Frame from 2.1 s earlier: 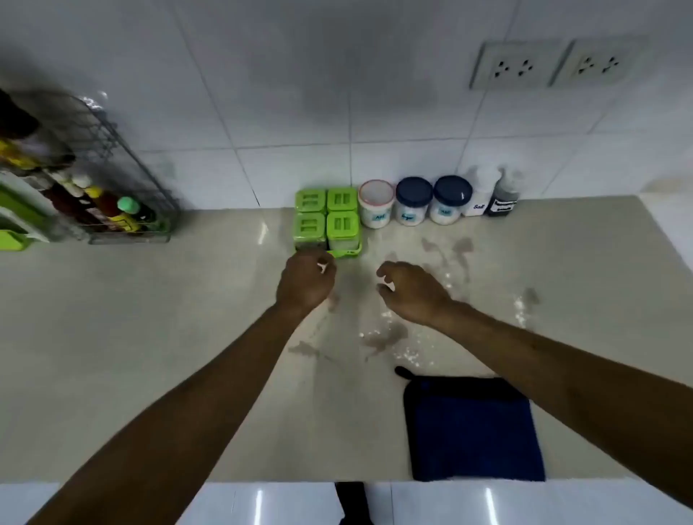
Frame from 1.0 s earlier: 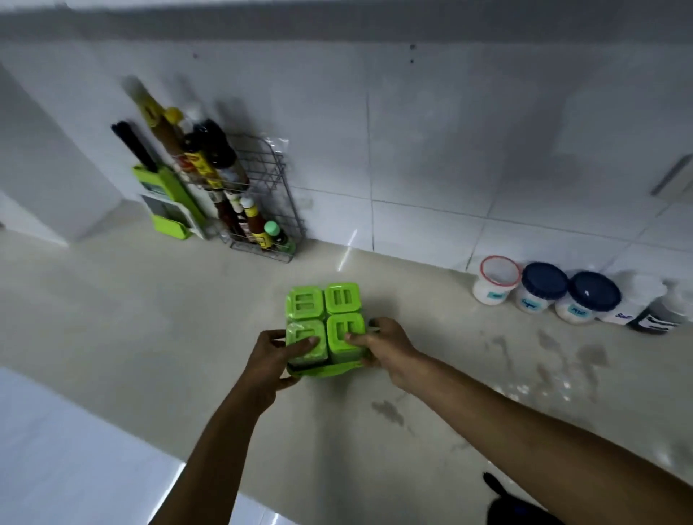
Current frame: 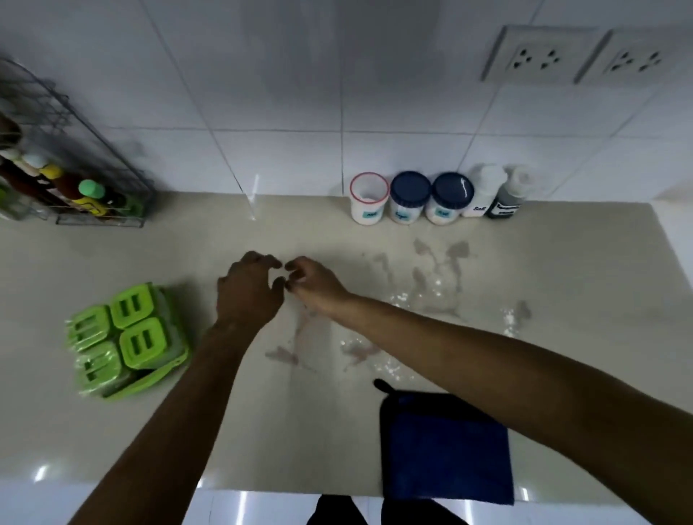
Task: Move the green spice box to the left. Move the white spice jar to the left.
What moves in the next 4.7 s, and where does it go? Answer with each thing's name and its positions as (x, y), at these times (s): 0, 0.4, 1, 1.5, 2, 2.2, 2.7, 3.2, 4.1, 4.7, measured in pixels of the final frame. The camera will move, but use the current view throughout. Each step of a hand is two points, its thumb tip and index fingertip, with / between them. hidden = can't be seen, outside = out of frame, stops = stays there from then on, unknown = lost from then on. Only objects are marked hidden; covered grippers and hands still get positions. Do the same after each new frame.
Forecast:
white jar with red-rimmed lid: (368, 197) (380, 190) (320, 212) (190, 288) (137, 309) (124, 317) (106, 319) stops
white jar with dark blue lid: (408, 196) (404, 191) (353, 206) (211, 263) (166, 290) (152, 295) stops
white jar with dark blue lid: (449, 197) (449, 197) (449, 197) (449, 197) (449, 197) (449, 197) (449, 197) (447, 198) (396, 225) (150, 355)
white salt shaker: (484, 191) (484, 191) (484, 191) (484, 191) (484, 191) (484, 191) (484, 191) (490, 184) (420, 233) (176, 324)
left hand: (280, 283)/(279, 268) (390, 211)/(390, 181) (335, 238)/(321, 194) (197, 313)/(167, 271) (149, 331)/(108, 297) (131, 342)/(94, 301) (287, 270)/(291, 253) (473, 236)/(473, 199) (418, 252)/(389, 200) (154, 368)/(111, 332)
right hand: (287, 284)/(289, 271) (401, 205)/(410, 179) (350, 235)/(350, 192) (206, 292)/(201, 245) (170, 311)/(150, 264) (158, 311)/(126, 273) (311, 282)/(310, 245) (491, 232)/(493, 205) (421, 236)/(427, 211) (154, 345)/(153, 309)

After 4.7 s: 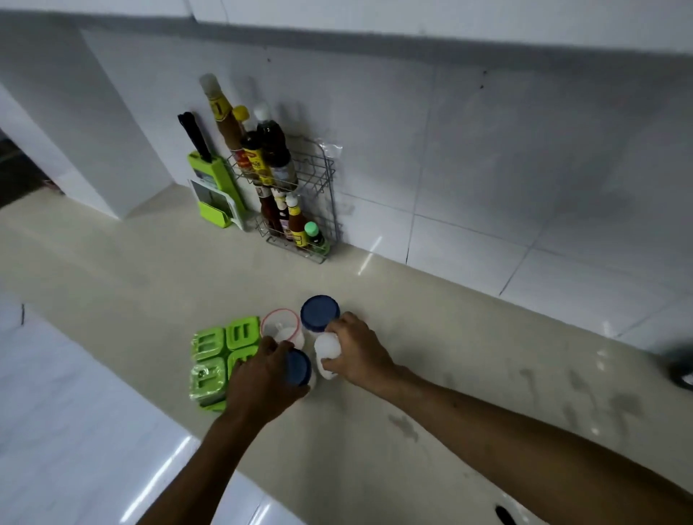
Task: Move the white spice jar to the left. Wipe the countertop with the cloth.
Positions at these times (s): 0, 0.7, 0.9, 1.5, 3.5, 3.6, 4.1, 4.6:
white jar with dark blue lid: (298, 369) (282, 359) stops
pepper shaker with white cap: (683, 373) (683, 373) (683, 373) outside (273, 400) stops
left hand: (314, 384)/(294, 339) (368, 421)/(381, 398) (483, 437)/(485, 412) outside/(437, 418) outside/(409, 452) outside/(408, 453) outside/(481, 523) outside/(484, 524)
right hand: (320, 365)/(327, 335) (381, 402)/(387, 365) (501, 431)/(499, 403) outside (454, 511)/(451, 494) outside outside outside

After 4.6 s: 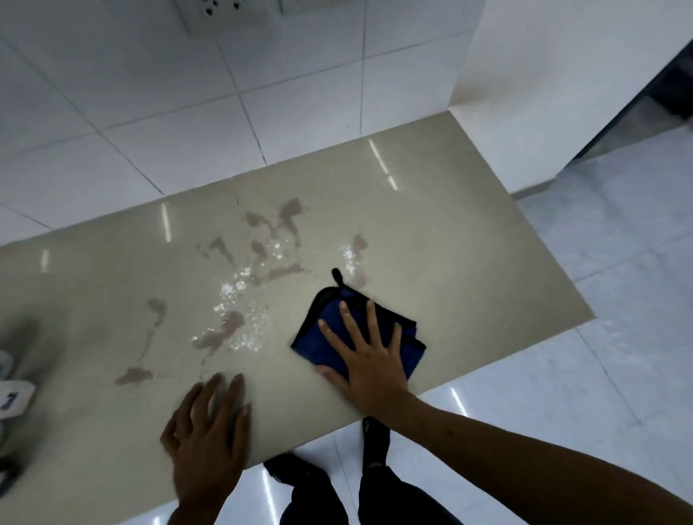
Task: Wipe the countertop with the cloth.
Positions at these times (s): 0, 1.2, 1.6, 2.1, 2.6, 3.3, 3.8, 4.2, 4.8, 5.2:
dark blue cloth: (357, 338) (324, 303) (338, 313) (382, 241) (385, 317) (536, 271) (438, 318) (440, 282) (387, 205) (271, 262)
left hand: (240, 411)/(230, 378) (255, 364)/(241, 337) (251, 368)/(230, 343) (252, 374)/(247, 342) (310, 348)/(306, 320) (314, 345)/(310, 315) (323, 334)/(318, 304) (315, 335)/(304, 309) (253, 371)/(258, 345) (248, 358)/(233, 333)
right hand: (321, 363)/(330, 318) (295, 324)/(295, 285) (297, 333)/(316, 295) (350, 247)/(361, 221) (359, 332)/(359, 296) (503, 260)/(524, 238) (417, 331)/(421, 298) (399, 283)/(418, 255) (348, 207)/(365, 186) (246, 290)/(240, 261)

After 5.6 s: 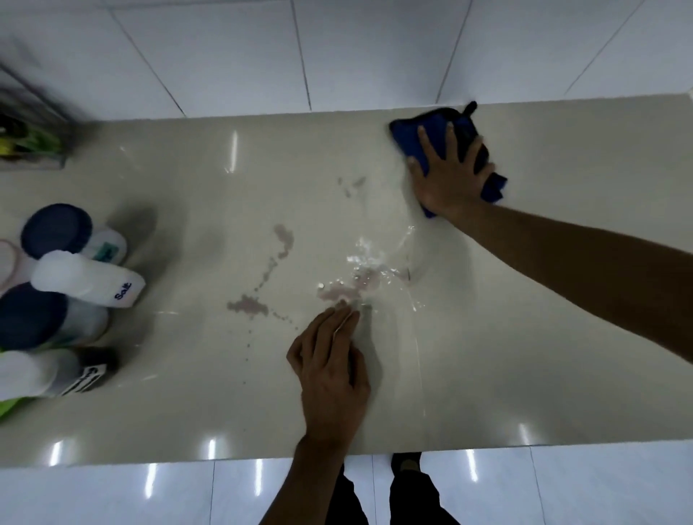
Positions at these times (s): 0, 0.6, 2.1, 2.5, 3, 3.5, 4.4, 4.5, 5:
dark blue cloth: (446, 158) (454, 213) (266, 257) (305, 362) (304, 377) (485, 229) (298, 274) (308, 318) (178, 343)
left hand: (344, 348)/(351, 312) (335, 346)/(338, 313) (247, 375)/(250, 355) (253, 370)/(251, 350) (259, 355)/(249, 328) (280, 353)/(268, 325) (271, 336)/(271, 319) (262, 347)/(264, 336) (222, 344)/(224, 326)
right hand: (413, 157)/(424, 131) (424, 222)/(427, 189) (233, 281)/(232, 242) (294, 408)/(275, 372) (272, 430)/(258, 382) (444, 234)/(459, 200) (276, 320)/(264, 273) (291, 367)/(268, 329) (185, 375)/(153, 325)

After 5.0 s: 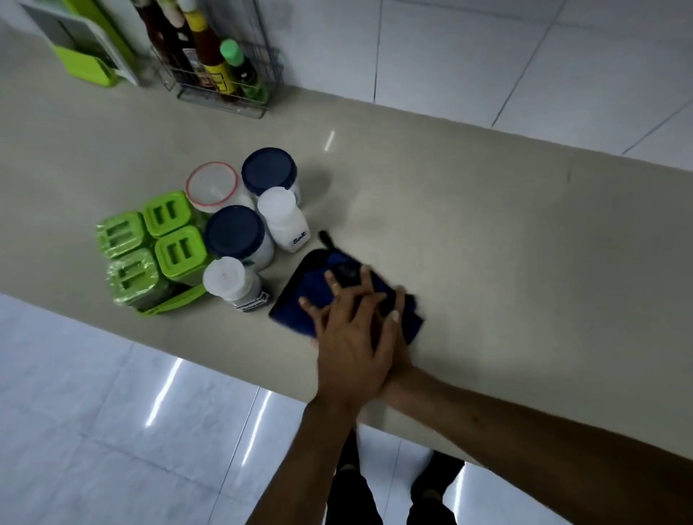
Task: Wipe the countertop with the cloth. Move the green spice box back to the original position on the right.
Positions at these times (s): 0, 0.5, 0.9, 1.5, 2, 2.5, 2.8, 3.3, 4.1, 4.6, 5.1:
dark blue cloth: (344, 298) (496, 304) (416, 385) (506, 404) (496, 404) (489, 402) (493, 401) (512, 395) (506, 391) stops
left hand: (386, 313)/(385, 297) (400, 318)/(407, 312) (453, 339)/(456, 322) (494, 378)/(491, 339) (485, 386)/(498, 354) (485, 389)/(484, 363) (487, 405)/(495, 376) outside/(529, 479) (400, 398)/(407, 381) (141, 244)/(149, 242) (144, 261)/(98, 261)
right hand: (335, 328)/(333, 274) (472, 332)/(477, 289) (423, 433)/(406, 398) (518, 464)/(501, 405) (524, 434)/(516, 383) (514, 435)/(501, 387) (516, 441)/(507, 386) (507, 449)/(515, 385) (435, 406)/(424, 376) (195, 238)/(190, 234) (163, 283)/(164, 213)

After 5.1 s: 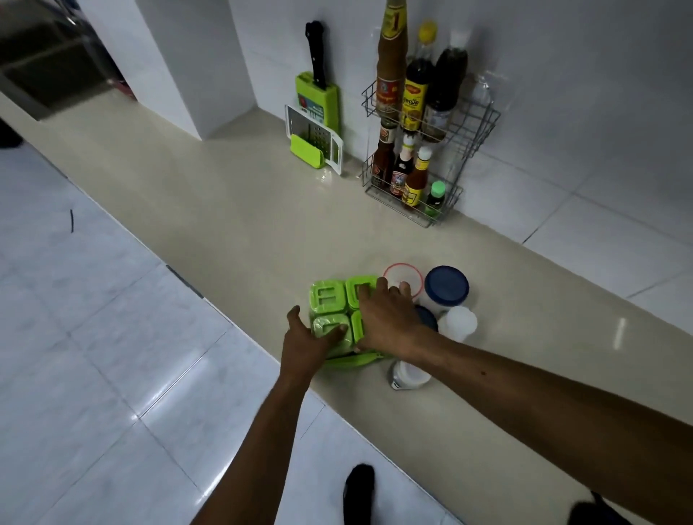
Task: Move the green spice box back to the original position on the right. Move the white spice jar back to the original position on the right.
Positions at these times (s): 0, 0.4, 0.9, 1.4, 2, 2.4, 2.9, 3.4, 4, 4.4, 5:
green four-compartment spice box: (344, 319) (334, 322) (329, 293) (630, 328) (639, 349) (634, 317) (628, 309) stops
white jar with red-rimmed lid: (403, 280) (403, 280) (403, 280) (403, 280) (403, 280) (403, 280) (403, 280) (416, 295) (409, 280) (637, 307) (688, 346)
white jar with dark blue lid: (445, 288) (445, 288) (445, 288) (445, 288) (445, 288) (445, 288) (445, 288) (445, 287) (437, 277) (679, 331) outside
left hand: (346, 328)/(300, 309) (335, 330)/(311, 320) (334, 317)/(299, 285) (660, 345)/(581, 303) (629, 360)/(617, 331) (616, 322)/(623, 288) (596, 304)/(595, 281) (428, 310)/(432, 293) (421, 306)/(419, 275) (657, 337)/(671, 294) outside
right hand: (356, 349)/(368, 294) (351, 362)/(357, 291) (336, 338)/(360, 255) (613, 380)/(683, 302) (623, 378)/(682, 337) (625, 347)/(667, 311) (615, 338)/(654, 305) (481, 311)/(464, 266) (446, 298)/(457, 262) outside outside

